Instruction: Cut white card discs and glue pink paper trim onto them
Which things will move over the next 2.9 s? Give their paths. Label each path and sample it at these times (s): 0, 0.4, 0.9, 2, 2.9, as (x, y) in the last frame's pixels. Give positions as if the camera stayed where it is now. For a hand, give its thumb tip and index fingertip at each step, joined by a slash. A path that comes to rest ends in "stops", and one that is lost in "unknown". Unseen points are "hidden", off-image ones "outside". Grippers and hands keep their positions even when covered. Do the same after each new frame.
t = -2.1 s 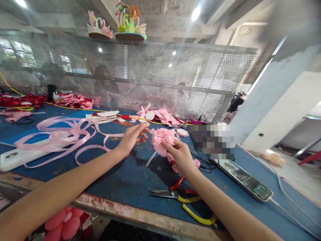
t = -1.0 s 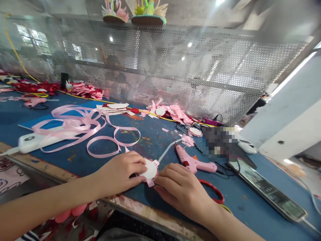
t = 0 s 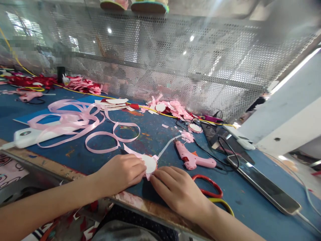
pink ribbon flower with white disc backing: (148, 165) (149, 165) (149, 165) (188, 135) (184, 135)
left hand: (144, 172)/(143, 174) (145, 171)/(145, 172) (144, 173)/(147, 173) (182, 138)/(180, 138) (179, 138)/(179, 140)
right hand: (154, 183)/(153, 185) (154, 183)/(153, 184) (154, 182)/(154, 185) (185, 141)/(183, 144) (186, 142)/(185, 150)

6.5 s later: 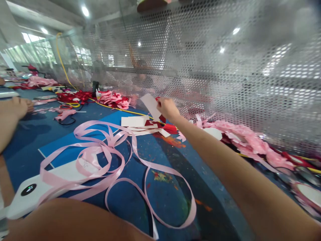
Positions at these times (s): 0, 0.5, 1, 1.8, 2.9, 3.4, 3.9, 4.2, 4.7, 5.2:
rounded white card with slot: (151, 107) (192, 135) outside (206, 196) (190, 182) (190, 184) (207, 195) (213, 200) (224, 213) (231, 223)
rectangular white card scrap with red back: hidden (225, 164) (219, 215) hidden hidden hidden hidden hidden hidden outside
pink hot glue gun: outside outside outside outside (239, 163) (252, 172) outside stops
right hand: (160, 105)/(158, 105) (206, 127)/(205, 131) outside unknown

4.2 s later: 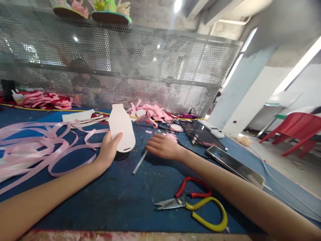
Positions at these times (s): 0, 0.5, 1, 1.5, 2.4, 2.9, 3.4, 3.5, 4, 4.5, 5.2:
rounded white card with slot: (122, 129) (126, 131) (129, 134) (136, 141) (150, 145) (149, 147) (147, 150) (146, 150) (150, 160) (150, 161) (153, 168)
translucent glue stick: (141, 160) (184, 134) (183, 138) stops
red and yellow handled scissors: (187, 204) (187, 204) (187, 204) (187, 201) (186, 159) (183, 163) (179, 166) (179, 166) (180, 167) (179, 169) (180, 171)
left hand: (123, 132)/(122, 128) (128, 135)/(125, 128) (130, 137)/(129, 131) (138, 146)/(136, 137) (149, 146)/(144, 147) (148, 148)/(143, 148) (146, 151)/(141, 150) (146, 151)/(141, 151) (151, 159)/(146, 158) (151, 161)/(148, 160) (155, 167)/(150, 167)
right hand: (150, 149)/(148, 149) (187, 125)/(189, 128) (197, 189)/(191, 182) (205, 203)/(196, 199) (193, 169)/(181, 171) (194, 181)/(184, 176) (174, 176)/(183, 177) (172, 173)/(184, 177) (169, 175)/(181, 176) (172, 178)/(181, 181) (168, 179)/(170, 179)

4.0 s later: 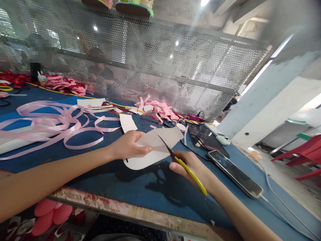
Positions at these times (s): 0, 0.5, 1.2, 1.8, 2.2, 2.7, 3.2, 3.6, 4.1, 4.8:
rounded white card with slot: (151, 148) (151, 149) (153, 154) (149, 147) (149, 147) (148, 146) (149, 151) (148, 150) (146, 147) (146, 148)
red and yellow handled scissors: (178, 160) (176, 161) (177, 163) (175, 157) (173, 155) (173, 154) (175, 158) (173, 156) (167, 154) (168, 155)
left hand: (152, 147)/(148, 147) (152, 148)/(149, 148) (155, 154)/(151, 154) (152, 148)/(147, 149) (151, 147)/(147, 148) (150, 146)/(147, 146) (151, 150)/(148, 151) (151, 150)/(146, 150) stops
right hand: (166, 162)/(178, 168) (169, 163)/(176, 170) (165, 164)/(167, 167) (169, 161)/(163, 165) (166, 153)/(172, 168) (165, 152)/(171, 168) (165, 154)/(168, 171) (172, 158)/(164, 168) (169, 151)/(160, 165) (168, 149)/(163, 169)

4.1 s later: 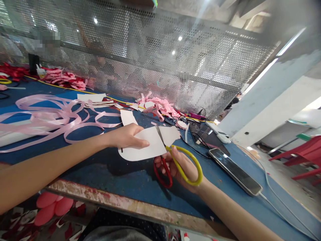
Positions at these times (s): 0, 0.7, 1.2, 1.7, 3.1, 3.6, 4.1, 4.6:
rounded white card with slot: (148, 143) (148, 144) (148, 145) (148, 147) (147, 151) (148, 174) (151, 152) (150, 133)
red and yellow handled scissors: (169, 151) (169, 152) (169, 153) (169, 156) (170, 154) (171, 148) (175, 146) (163, 155)
left hand: (150, 145)/(145, 144) (151, 146)/(146, 146) (151, 147)/(146, 147) (151, 150)/(147, 150) (153, 154)/(149, 155) (154, 174)/(147, 170) (158, 145)/(155, 146) (147, 128)/(146, 125)
right hand: (171, 147)/(162, 161) (170, 146)/(164, 166) (168, 147)/(167, 169) (167, 149)/(164, 171) (169, 148)/(169, 169) (171, 142)/(172, 163) (170, 143)/(174, 157) (175, 154)/(178, 147)

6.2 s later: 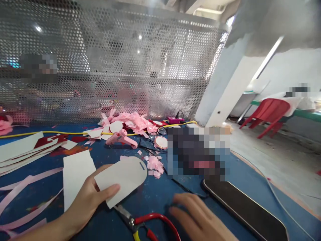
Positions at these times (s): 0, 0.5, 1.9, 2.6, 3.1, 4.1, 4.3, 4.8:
rounded white card with slot: (122, 179) (113, 172) (107, 204) (106, 212) stops
red and yellow handled scissors: (135, 228) hidden outside outside outside outside outside outside
left hand: (120, 182)/(119, 167) (108, 165)/(109, 156) (105, 227)/(110, 194) (104, 235)/(113, 203) (104, 236)/(114, 205) (104, 235)/(114, 206) (104, 237)/(113, 209) (104, 235)/(113, 209)

